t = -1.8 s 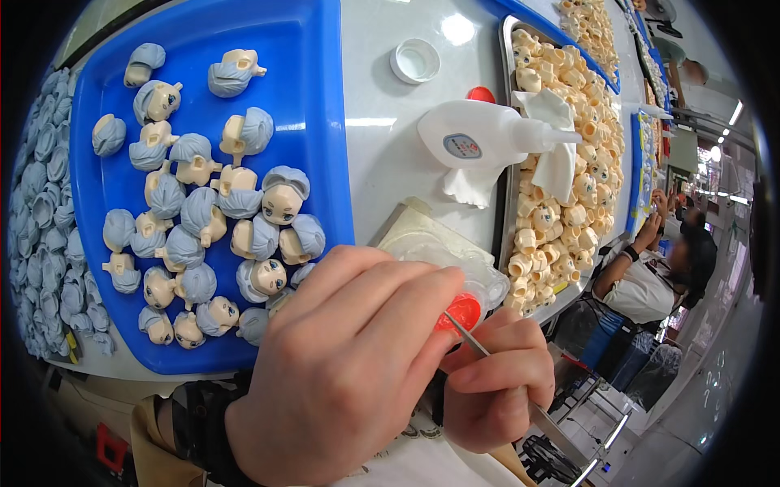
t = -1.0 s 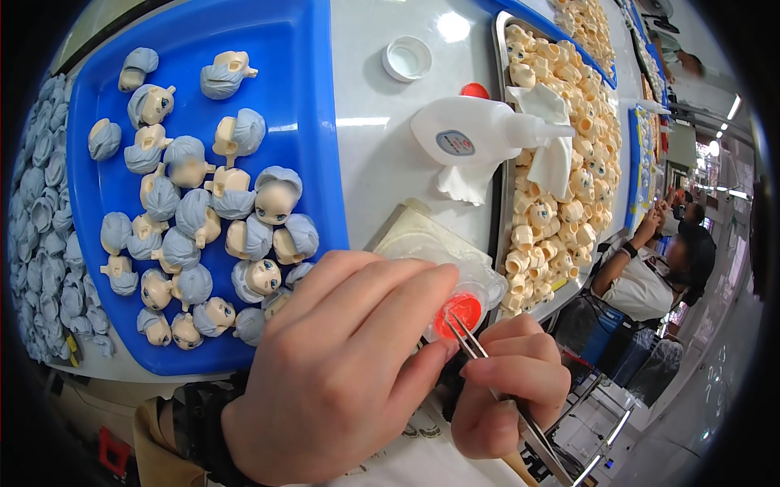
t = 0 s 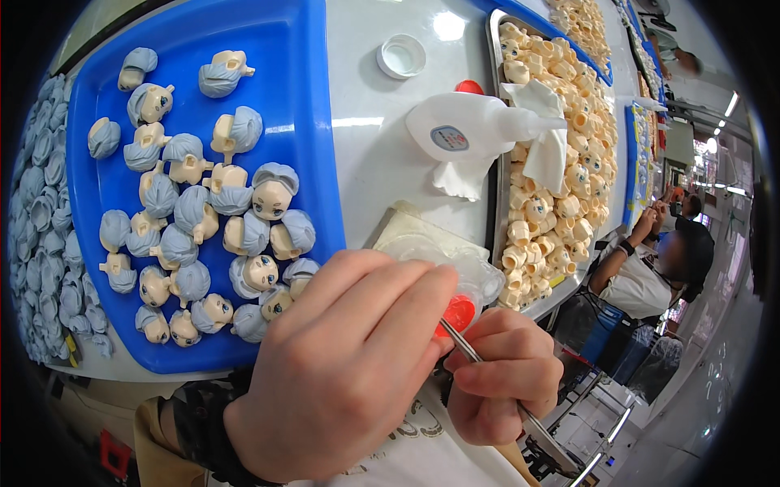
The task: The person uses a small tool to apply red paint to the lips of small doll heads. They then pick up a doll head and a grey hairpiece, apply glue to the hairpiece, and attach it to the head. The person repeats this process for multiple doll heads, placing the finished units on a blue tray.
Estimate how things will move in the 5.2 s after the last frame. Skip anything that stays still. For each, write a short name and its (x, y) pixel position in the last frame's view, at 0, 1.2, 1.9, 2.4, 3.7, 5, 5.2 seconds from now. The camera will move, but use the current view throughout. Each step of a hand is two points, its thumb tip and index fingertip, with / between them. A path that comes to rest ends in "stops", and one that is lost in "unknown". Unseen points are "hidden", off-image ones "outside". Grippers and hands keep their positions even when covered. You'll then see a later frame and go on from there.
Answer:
metal tweezers: (506, 392) (473, 397) (482, 394) (483, 396) (464, 403) (587, 422) (521, 394)
clear plastic dispenser with red top on a square pad: (448, 280) (438, 275) (450, 269) (445, 272) (437, 276) (420, 292) (420, 292)
left hand: (414, 343)/(448, 278) (387, 337)/(442, 268) (397, 328)/(454, 260) (412, 338)/(451, 271) (408, 336)/(442, 262) (399, 458)/(381, 455) (410, 426)/(387, 424)
right hand: (472, 379)/(465, 376) (444, 406)/(433, 376) (454, 423)/(443, 374) (458, 397)/(448, 391) (443, 412)/(429, 400) (618, 445)/(612, 422) (478, 398)/(502, 382)

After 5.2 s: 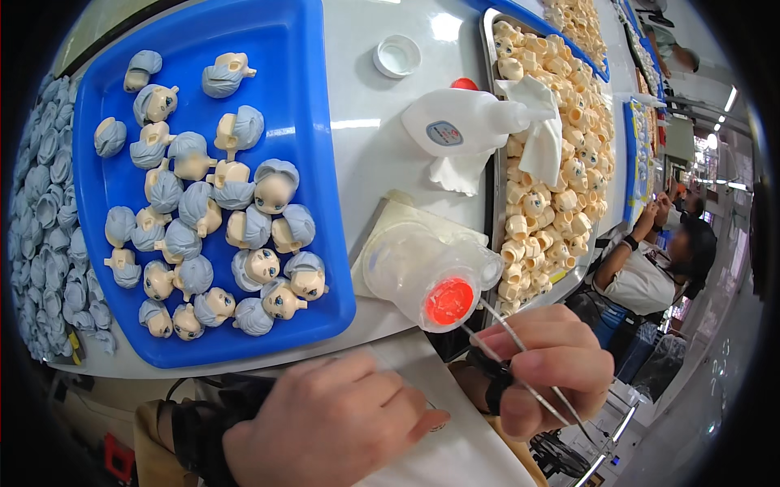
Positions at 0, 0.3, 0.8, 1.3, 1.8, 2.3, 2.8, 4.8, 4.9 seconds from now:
metal tweezers: (534, 375) (523, 375) (524, 369) (519, 376) (512, 379) (505, 380) (533, 371) (568, 384) (567, 380)
clear plastic dispenser with red top on a square pad: (429, 275) (429, 275) (429, 275) (429, 275) (429, 276) (428, 276) (439, 283) (444, 280) (444, 278)
left hand: (421, 417)/(398, 414) (408, 409)/(389, 410) (407, 399)/(413, 394) (394, 403)/(409, 408) (399, 406)/(411, 397) (417, 383)/(416, 367) (424, 344)/(432, 283) (434, 344)/(432, 274) (433, 342)/(429, 273)
right hand: (491, 382)/(516, 363) (473, 357)/(495, 341) (484, 350)/(498, 329) (471, 357)/(489, 338) (482, 356)/(486, 338) (477, 334)/(482, 340) (497, 350)/(513, 334) (481, 356)/(518, 330) (496, 365)/(526, 328)

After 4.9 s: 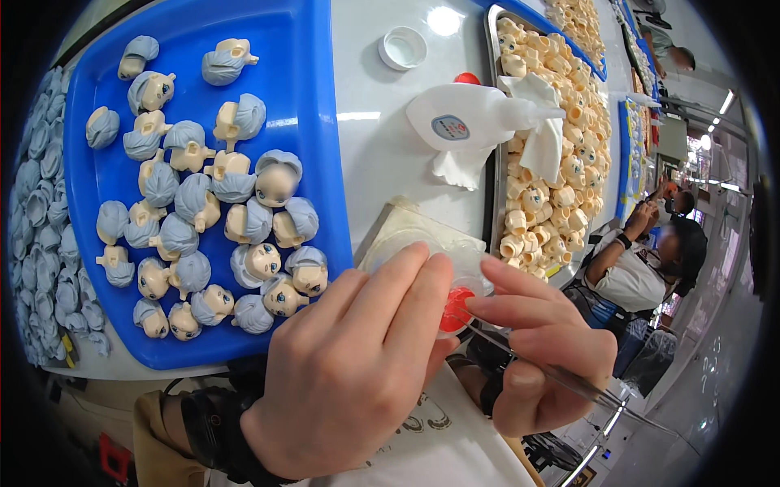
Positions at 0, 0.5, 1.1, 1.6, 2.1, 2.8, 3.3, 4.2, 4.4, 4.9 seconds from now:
metal tweezers: (568, 380) (550, 379) (546, 389) (541, 401) (536, 408) (541, 403) (544, 398) (526, 408) (571, 388) (551, 355)
left hand: (431, 341)/(428, 272) (420, 343)/(426, 270) (419, 341)/(424, 270) (428, 344)/(422, 273) (432, 343)/(423, 272) (433, 335)/(433, 261) (423, 334)/(438, 263) (419, 326)/(445, 264) (430, 330)/(443, 275) (418, 318)/(437, 255)
right hand: (497, 366)/(527, 328) (492, 372)/(523, 324) (465, 372)/(501, 330) (437, 363)/(465, 335) (496, 340)/(476, 343) (463, 340)/(484, 327) (461, 341)/(485, 327) (448, 339)/(481, 336) (512, 347)/(556, 334) (465, 326)/(517, 302)

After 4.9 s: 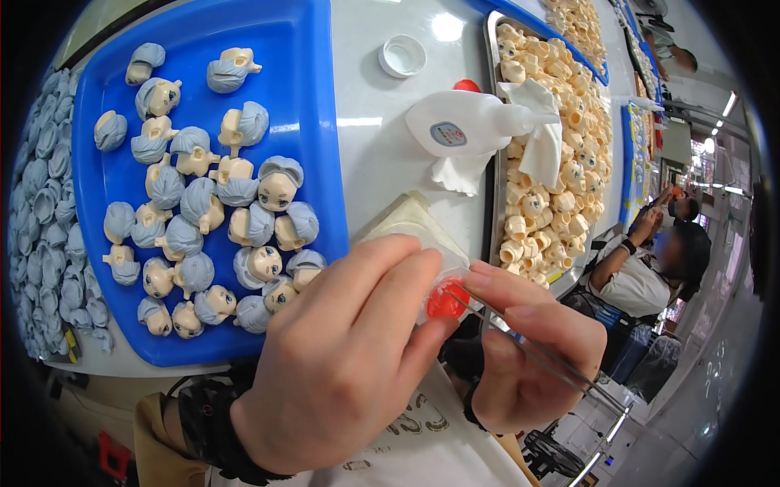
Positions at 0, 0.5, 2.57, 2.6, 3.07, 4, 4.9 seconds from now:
metal tweezers: (546, 356) (576, 364) (565, 362) (570, 364) (562, 374) (511, 397) (485, 407)
clear plastic dispenser with red top on a square pad: (431, 270) (432, 269) (449, 277) (450, 277) (448, 277) (434, 267) (416, 278)
left hand: (417, 319)/(434, 257) (413, 318)/(435, 254) (445, 331)/(446, 272) (445, 333)/(448, 273) (427, 342)/(444, 271) (418, 340)/(461, 270) (394, 344)/(429, 279)
right hand: (460, 327)/(511, 303) (482, 305)/(499, 291) (502, 329)/(539, 322) (514, 333)/(548, 325) (491, 343)/(536, 323) (465, 351)/(488, 350) (448, 362)/(467, 372)

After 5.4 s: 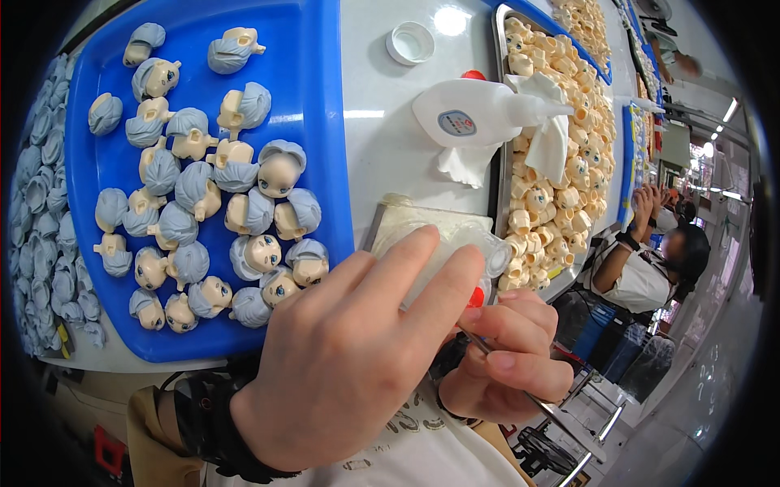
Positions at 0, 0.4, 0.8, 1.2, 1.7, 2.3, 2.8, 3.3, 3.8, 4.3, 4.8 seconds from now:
metal tweezers: (526, 392) (505, 398) (544, 367) (564, 430) (606, 424) (529, 290) (184, 360) (70, 278) (63, 281) stops
clear plastic dispenser with red top on a square pad: (446, 261) (460, 249) (472, 245) (458, 258) (458, 258) (458, 258) (458, 258) (458, 258) (458, 258) (456, 252) (449, 246)
left hand: (411, 333)/(456, 259) (421, 313)/(470, 236) (438, 310)/(485, 231) (464, 433)/(474, 401) (389, 466)/(339, 456) (169, 407)/(151, 384) (247, 445)/(249, 330) (80, 323)/(59, 275) (91, 359)/(58, 323) (338, 423)/(348, 374) (410, 357)/(426, 235)
right hand: (454, 333)/(496, 355) (438, 352)/(482, 372) (469, 329)/(529, 335) (479, 439)/(517, 444) (597, 435)/(594, 415) (473, 324)/(484, 298) (254, 405)/(236, 380) (574, 204)/(575, 154) (540, 183)/(545, 141) (495, 251)/(520, 210) (493, 237)/(510, 201)

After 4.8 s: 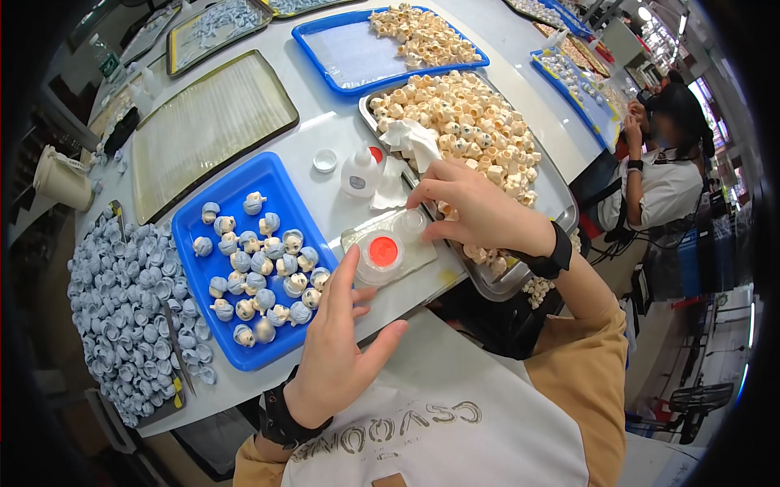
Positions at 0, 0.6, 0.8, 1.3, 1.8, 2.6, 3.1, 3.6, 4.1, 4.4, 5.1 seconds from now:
white squeeze bottle with nozzle: (360, 173) (360, 173) (360, 173) (360, 173) (360, 173) (383, 150) (475, 249) (461, 258) (463, 254) (465, 236) (434, 249)
left hand: (396, 330)/(353, 250) (402, 319)/(348, 246) (401, 307)/(370, 264) (397, 317)/(361, 260) (387, 283)/(360, 253) (396, 269)/(364, 243) (321, 401)/(242, 317) (198, 398)/(160, 364) (207, 395)/(176, 361) (207, 398)/(186, 366) (421, 335)/(362, 258)
right hand: (428, 237)/(418, 210) (416, 236)/(405, 209) (408, 228)/(395, 204) (397, 219)/(382, 195) (393, 220)/(384, 199) (383, 162)/(396, 134) (466, 267)/(467, 221) (458, 276)/(458, 227) (458, 269)/(461, 229) (460, 251)/(464, 213) (430, 254)/(420, 212)

